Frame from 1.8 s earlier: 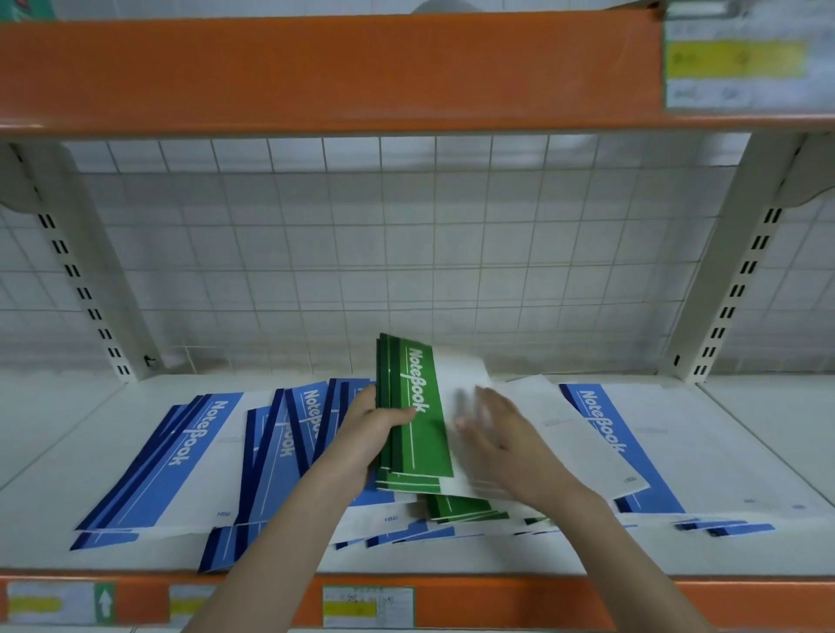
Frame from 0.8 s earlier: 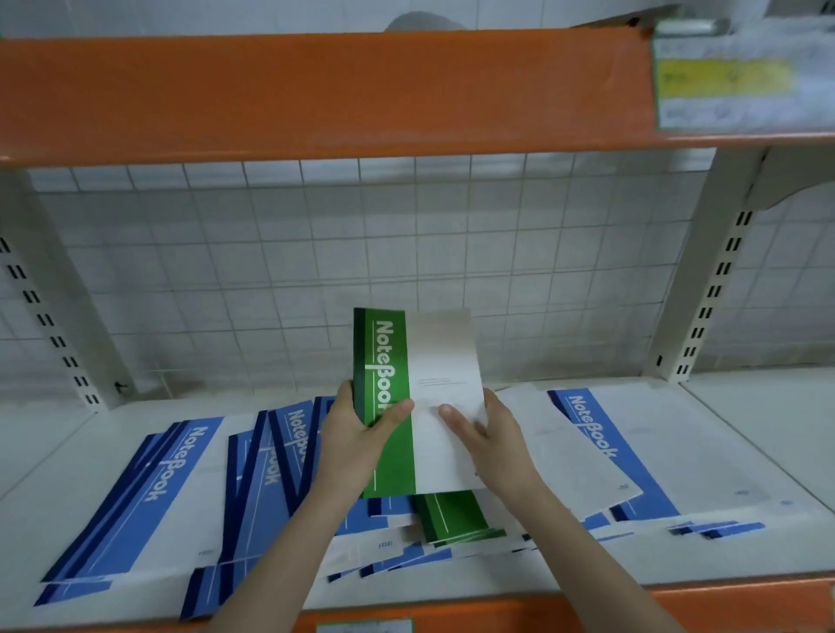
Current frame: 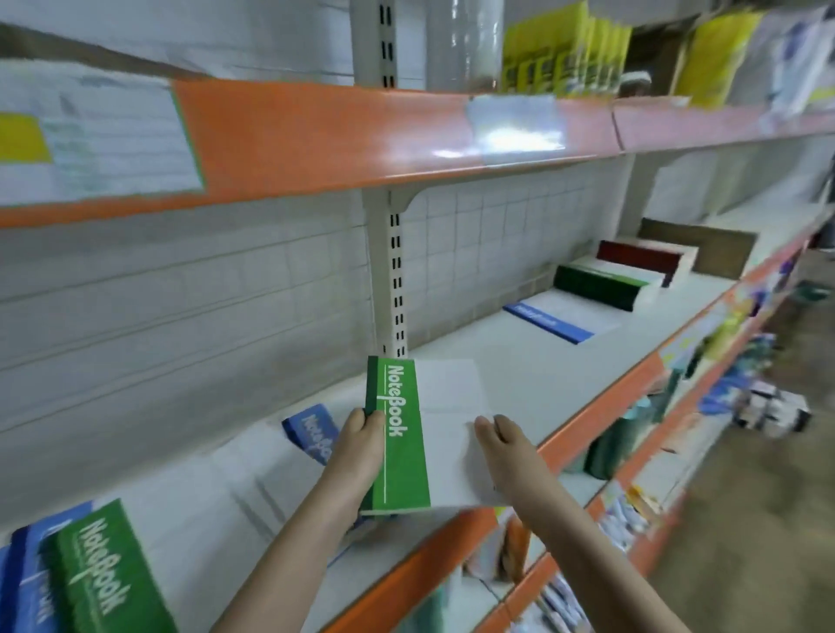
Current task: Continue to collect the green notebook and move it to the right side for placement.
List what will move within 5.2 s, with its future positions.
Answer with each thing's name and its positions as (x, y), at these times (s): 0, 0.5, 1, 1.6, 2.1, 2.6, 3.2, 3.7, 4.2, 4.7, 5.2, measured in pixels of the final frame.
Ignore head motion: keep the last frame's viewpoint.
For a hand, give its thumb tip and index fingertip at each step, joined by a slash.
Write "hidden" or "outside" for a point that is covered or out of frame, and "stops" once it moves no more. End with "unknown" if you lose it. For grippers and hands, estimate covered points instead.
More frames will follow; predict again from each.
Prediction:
bunch of green notebooks: (432, 435) (662, 429) outside (834, 369) (701, 312) (606, 293) (564, 293) (558, 300) (555, 305) (561, 300) (565, 295)
left hand: (376, 410)/(390, 422) (643, 392)/(658, 403) (816, 414)/outside (828, 319)/(831, 331) (713, 271)/(719, 279) (637, 257)/(651, 257) (605, 259)/(605, 274) (597, 263)/(603, 275) (592, 269)/(597, 282) (595, 264)/(599, 284) (647, 290)/(620, 270)
right hand: (480, 415)/(488, 441) (758, 423)/(746, 437) outside outside (780, 279)/(772, 289) (677, 254)/(677, 264) (632, 251)/(643, 260) (623, 257)/(627, 267) (623, 257)/(620, 267) (645, 262)/(621, 265) (656, 285)/(632, 271)

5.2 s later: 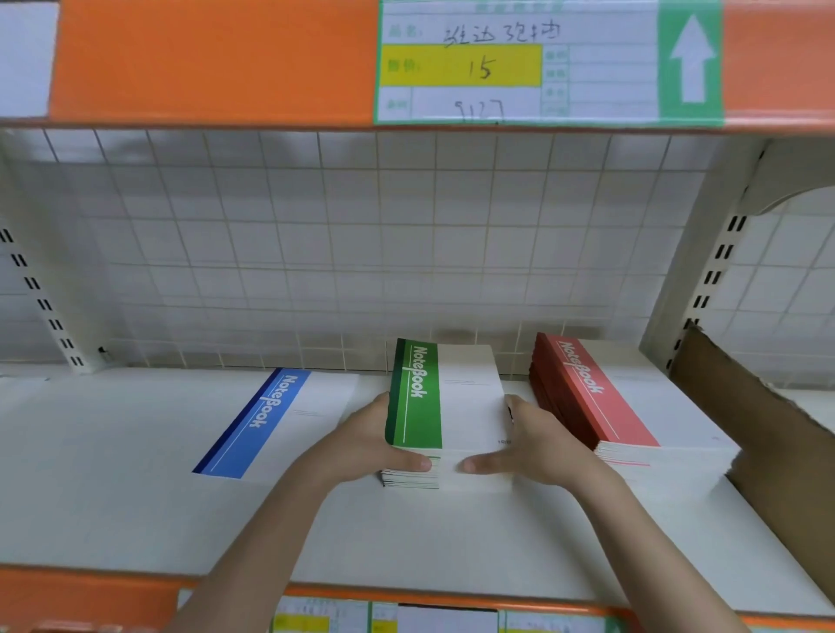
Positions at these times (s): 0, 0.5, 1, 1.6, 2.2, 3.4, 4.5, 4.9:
left hand: (430, 465)/(423, 399) (432, 465)/(422, 407) (433, 462)/(422, 401) (314, 421)/(291, 390) outside outside outside outside
right hand: (457, 467)/(485, 415) (457, 465)/(495, 430) (448, 458)/(485, 421) (380, 404)/(399, 378) outside outside outside outside

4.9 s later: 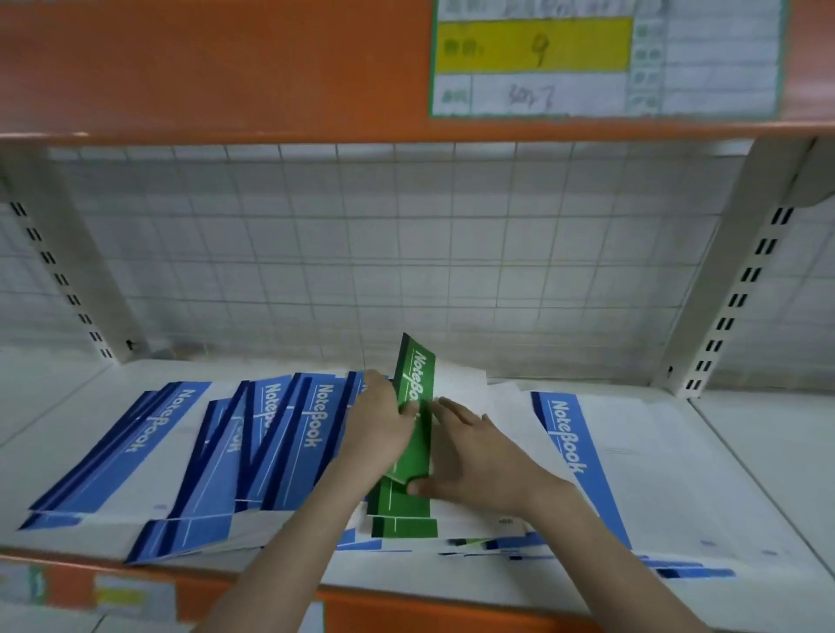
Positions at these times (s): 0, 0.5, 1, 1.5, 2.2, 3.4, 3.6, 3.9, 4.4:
bunch of green notebooks: (441, 424) (451, 426) (457, 425) (461, 417) (475, 425) (511, 398) (514, 362) (492, 406) (488, 399)
left hand: (415, 397)/(392, 386) (422, 442)/(392, 414) (405, 388)/(419, 390) (444, 470)/(389, 401) (424, 389)/(431, 381) (463, 392)/(461, 357) (461, 360)/(453, 324) (484, 398)/(465, 379) (484, 415)/(465, 396)
right hand: (403, 482)/(424, 393) (450, 458)/(427, 398) (426, 482)/(431, 395) (453, 450)/(439, 392) (439, 481)/(443, 394) (546, 387)/(568, 360) (539, 364)/(543, 356) (497, 409)/(503, 395) (497, 423)/(504, 400)

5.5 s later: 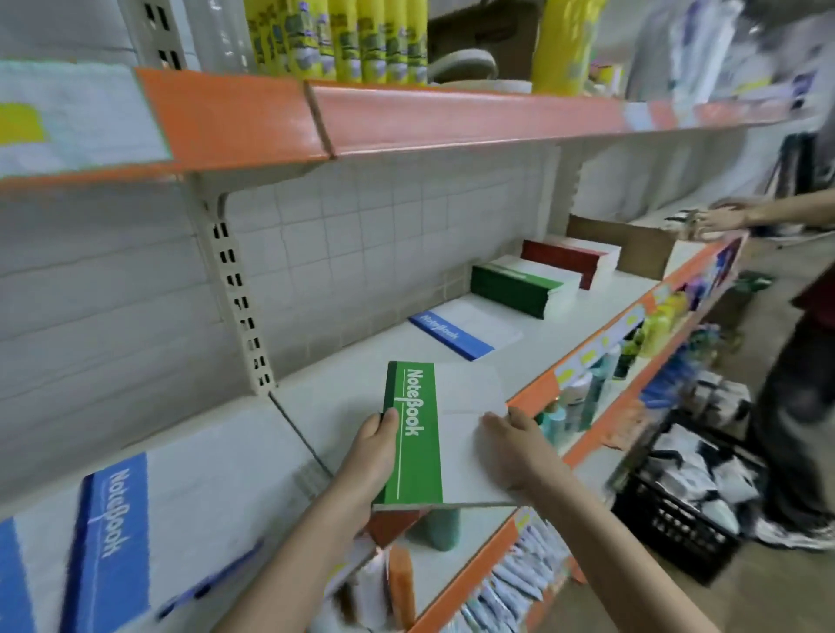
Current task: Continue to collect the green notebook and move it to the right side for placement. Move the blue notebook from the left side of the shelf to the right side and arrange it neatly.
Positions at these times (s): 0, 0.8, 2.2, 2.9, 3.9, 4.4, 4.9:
bunch of green notebooks: (447, 435) (664, 387) (554, 258) (534, 270) stops
left hand: (389, 404)/(409, 419) (613, 363)/(632, 374) (524, 254)/(527, 267) (508, 268)/(510, 282) (505, 274)/(524, 269) (507, 269)/(514, 265) (513, 279)/(515, 271)
right hand: (485, 419)/(490, 428) (701, 381)/(693, 379) (553, 251)/(576, 249) (536, 258)/(544, 265) (535, 272)/(519, 267) (538, 267)/(522, 261) (541, 256)/(528, 249)

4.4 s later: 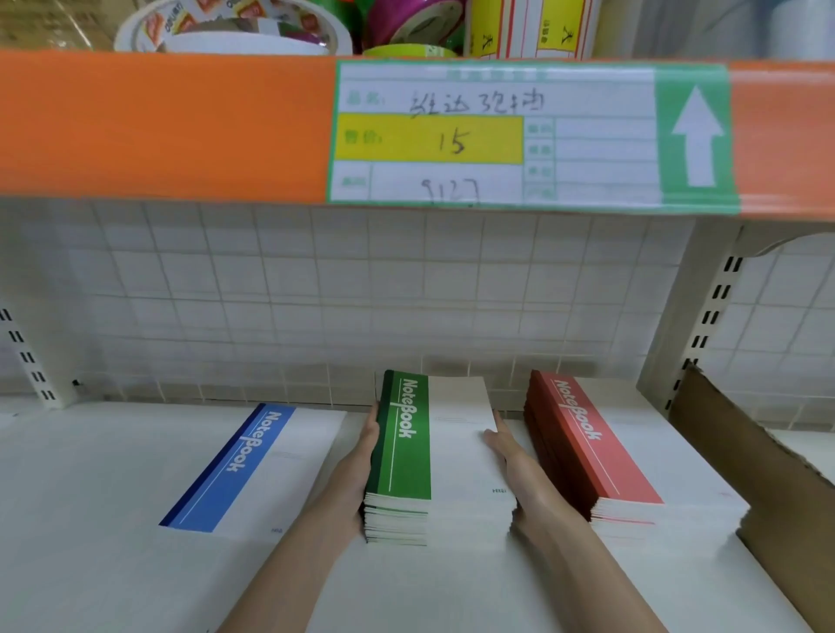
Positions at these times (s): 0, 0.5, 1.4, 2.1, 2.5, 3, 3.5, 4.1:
left hand: (376, 411)/(402, 410) (354, 434)/(371, 422) outside outside outside outside outside outside
right hand: (479, 436)/(477, 407) (463, 419)/(471, 392) outside outside outside outside outside outside

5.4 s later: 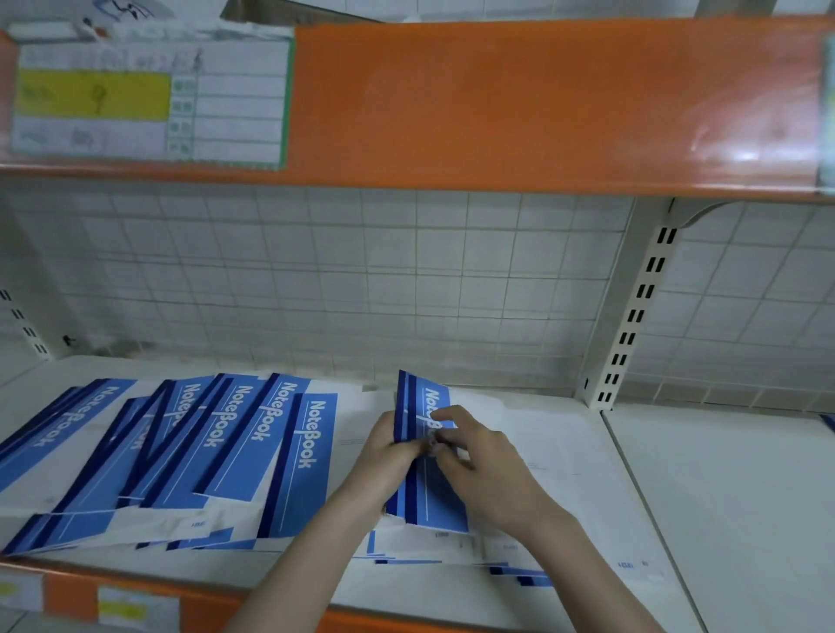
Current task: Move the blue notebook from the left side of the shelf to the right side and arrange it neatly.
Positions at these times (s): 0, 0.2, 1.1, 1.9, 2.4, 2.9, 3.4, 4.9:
bunch of blue notebooks: (457, 454) (449, 430) (375, 440) (460, 410) (476, 410) (492, 424) (497, 453) (464, 402)
left hand: (430, 433)/(430, 414) (417, 413)/(423, 401) (299, 410)/(322, 425) (418, 448)/(419, 423) (485, 471)/(467, 421) (476, 444)/(451, 400) (445, 408)/(455, 415) (454, 417)/(441, 400)
right hand: (431, 439)/(423, 421) (401, 504)/(414, 409) (363, 487)/(345, 418) (481, 455)/(445, 385) (497, 462)/(460, 389) (497, 461)/(477, 397) (481, 504)/(467, 429) (501, 413)/(500, 413)

